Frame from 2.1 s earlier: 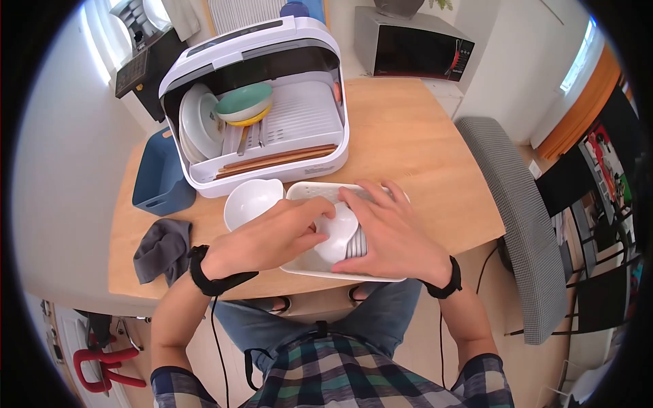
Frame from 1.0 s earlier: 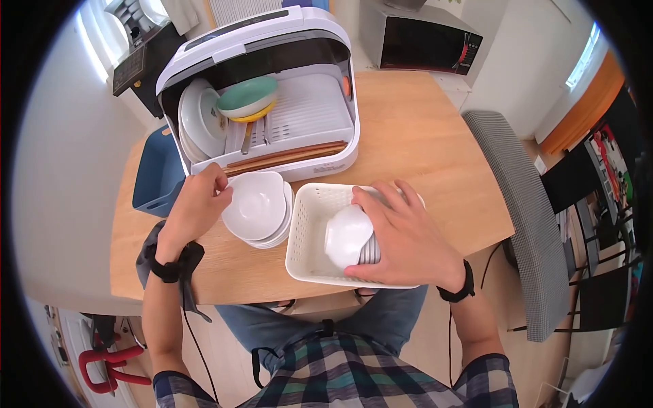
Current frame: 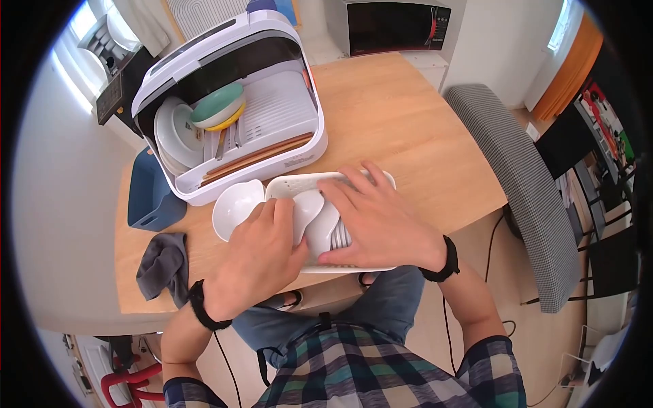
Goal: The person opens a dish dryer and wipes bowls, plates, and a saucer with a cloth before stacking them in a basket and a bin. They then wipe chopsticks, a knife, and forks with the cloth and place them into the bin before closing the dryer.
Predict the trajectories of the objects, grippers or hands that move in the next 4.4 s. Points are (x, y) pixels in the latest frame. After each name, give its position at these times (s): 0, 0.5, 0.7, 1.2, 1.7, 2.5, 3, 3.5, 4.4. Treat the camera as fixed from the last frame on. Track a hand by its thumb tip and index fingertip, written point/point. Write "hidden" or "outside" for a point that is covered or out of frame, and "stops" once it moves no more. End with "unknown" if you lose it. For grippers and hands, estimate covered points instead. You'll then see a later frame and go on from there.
white bowl with tab handle: (303, 214) (310, 224) (309, 223) (309, 223) (310, 222) (312, 228) hidden hidden hidden
white bowl with tab handle: (238, 208) (238, 208) (238, 208) (233, 210) (221, 212) (284, 198) (291, 222) (278, 221) (278, 226)
left hand: (297, 241)/(291, 204) (305, 254)/(295, 220) (305, 253)/(293, 224) (220, 196)/(213, 188) (201, 205)/(195, 206) (277, 226)/(272, 183) (309, 245)/(294, 201) (299, 238)/(293, 206) (189, 200)/(185, 203)
right hand: (327, 256)/(329, 183) (324, 255)/(326, 190) (323, 258)/(314, 187) (323, 251)/(322, 177) (322, 250)/(323, 178) (325, 253)/(322, 169) (322, 253)/(313, 186) (315, 252)/(308, 191) (317, 251)/(316, 180)

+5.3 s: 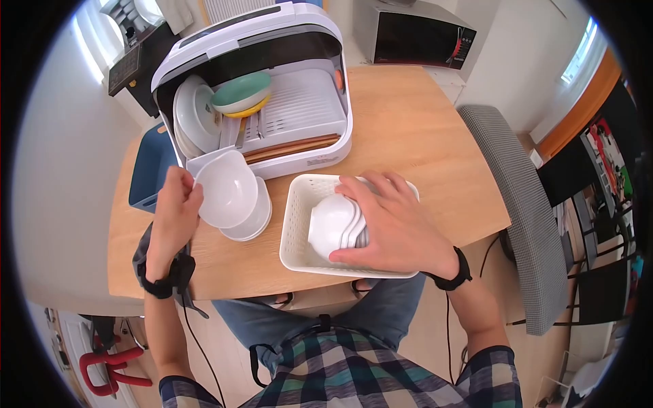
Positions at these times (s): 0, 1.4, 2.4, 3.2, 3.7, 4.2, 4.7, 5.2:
white bowl with tab handle: (225, 190) (329, 218) (325, 226) hidden hidden hidden hidden hidden
white bowl with tab handle: (251, 216) (251, 216) (224, 200) (327, 201) (327, 215) (321, 227) stops
white bowl with tab handle: hidden hidden (243, 217) (243, 217) (243, 217) (240, 219) (237, 221) (276, 173)
left hand: (196, 190)/(189, 186) (313, 252)/(317, 212) (198, 195)/(189, 194) (321, 231)/(308, 192) (334, 235)/(312, 212) (272, 201)/(271, 191) (215, 212)/(211, 209) (243, 203)/(248, 149)
right hand: (343, 250)/(351, 179) (336, 254)/(334, 193) (336, 253)/(337, 194) (338, 241)/(355, 165) (343, 244)/(344, 187) (333, 248)/(334, 193) (334, 248)/(337, 194) (336, 247)/(343, 195)

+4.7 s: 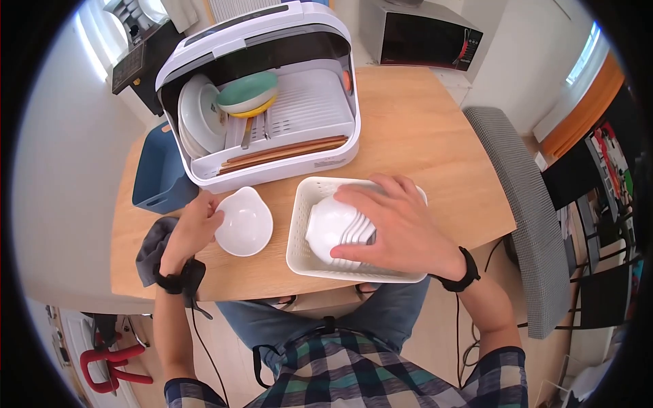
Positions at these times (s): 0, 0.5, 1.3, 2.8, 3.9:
white bowl with tab handle: (243, 222) (286, 178) (336, 213) (397, 206) (390, 115)
stack of small white saucers: hidden hidden hidden (431, 162) (383, 83)
white perforated plastic basket: (356, 230) (356, 230) (356, 230) (356, 230) (388, 114)
left hand: (220, 213)/(216, 210) (251, 207)/(257, 152) (337, 236)/(310, 207) (328, 231)/(331, 210) (211, 269)/(214, 267)
right hand: (342, 252)/(345, 198) (344, 252)/(351, 199) (352, 243)/(359, 191) (447, 237)/(456, 220) (426, 128)/(422, 105)

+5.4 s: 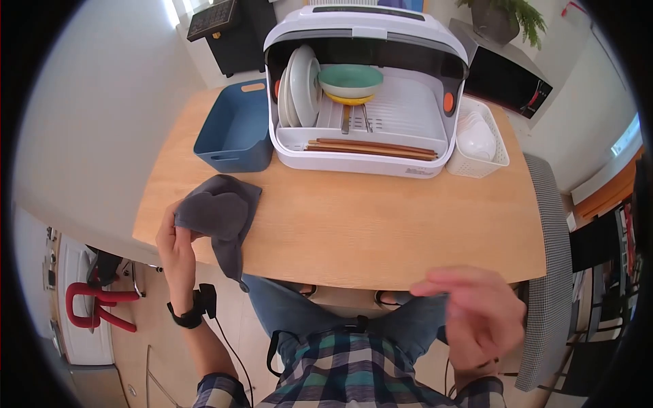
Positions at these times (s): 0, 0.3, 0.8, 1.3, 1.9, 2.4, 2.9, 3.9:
dark gray cloth: (218, 214) (282, 231) (380, 235) (378, 234) (371, 242) (358, 264) (344, 239) hidden
blue plastic bin: (236, 128) (236, 128) (236, 128) (229, 148) (224, 196) stops
left hand: (185, 215)/(190, 200) (229, 218)/(254, 203) (261, 190)/(275, 163) (220, 192)/(217, 186) (274, 312)/(282, 302) (302, 265)/(325, 246) unknown
right hand: (453, 298)/(443, 286) (372, 251)/(358, 234) (438, 227)/(419, 224) (426, 239)/(418, 230) (413, 260)/(402, 244) (450, 265)/(427, 239) (405, 230)/(384, 204) (288, 89)/(310, 107)

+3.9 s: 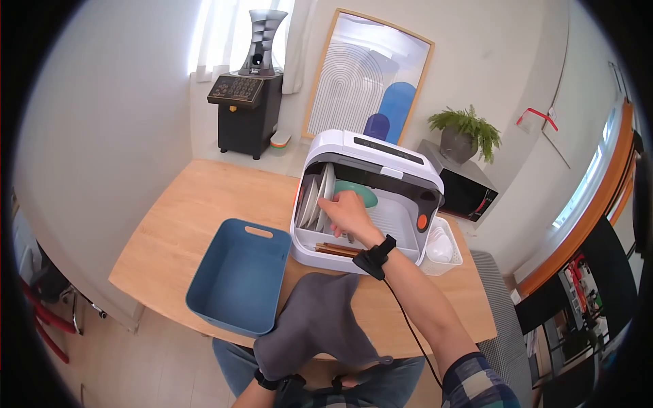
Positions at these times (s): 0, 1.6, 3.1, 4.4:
dark gray cloth: hidden (330, 303) (371, 301) (353, 294)
pale blue square plate: (326, 194) (386, 287) (402, 298) (408, 304)
right hand: (321, 199)/(332, 217) (399, 323)/(398, 296) (403, 337)/(402, 306) (407, 344)/(411, 315)

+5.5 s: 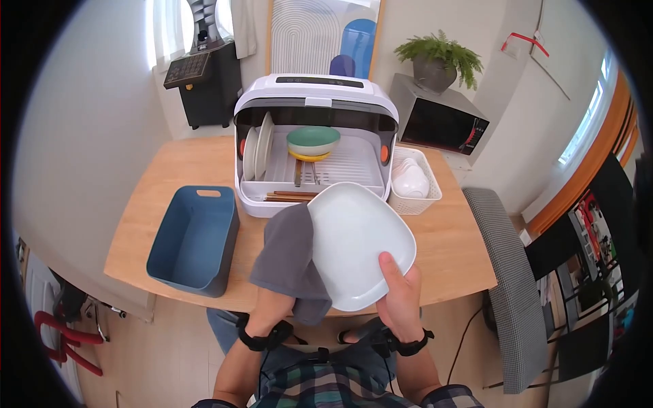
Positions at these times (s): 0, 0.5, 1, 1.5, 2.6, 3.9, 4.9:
dark gray cloth: (289, 260) (275, 262) (280, 296) (276, 291) (273, 288) (260, 254) (334, 258)
pale blue square plate: (357, 246) (347, 237) (226, 226) (213, 235) (205, 232) stops
round white plate: (264, 145) (264, 145) (264, 145) (264, 145) (263, 145) (340, 226) (360, 230)
left hand: (299, 269)/(300, 249) (281, 266)/(276, 245) (285, 289)/(285, 270) (284, 294)/(284, 278) (283, 290)/(284, 267) (290, 275)/(290, 251) (343, 297)/(356, 263)
right hand: (380, 254)/(369, 242) (381, 260)/(368, 257) (256, 217)/(250, 226) (228, 222)/(232, 235) (251, 139)/(269, 142) (355, 250)/(352, 230) (352, 290)/(355, 241)

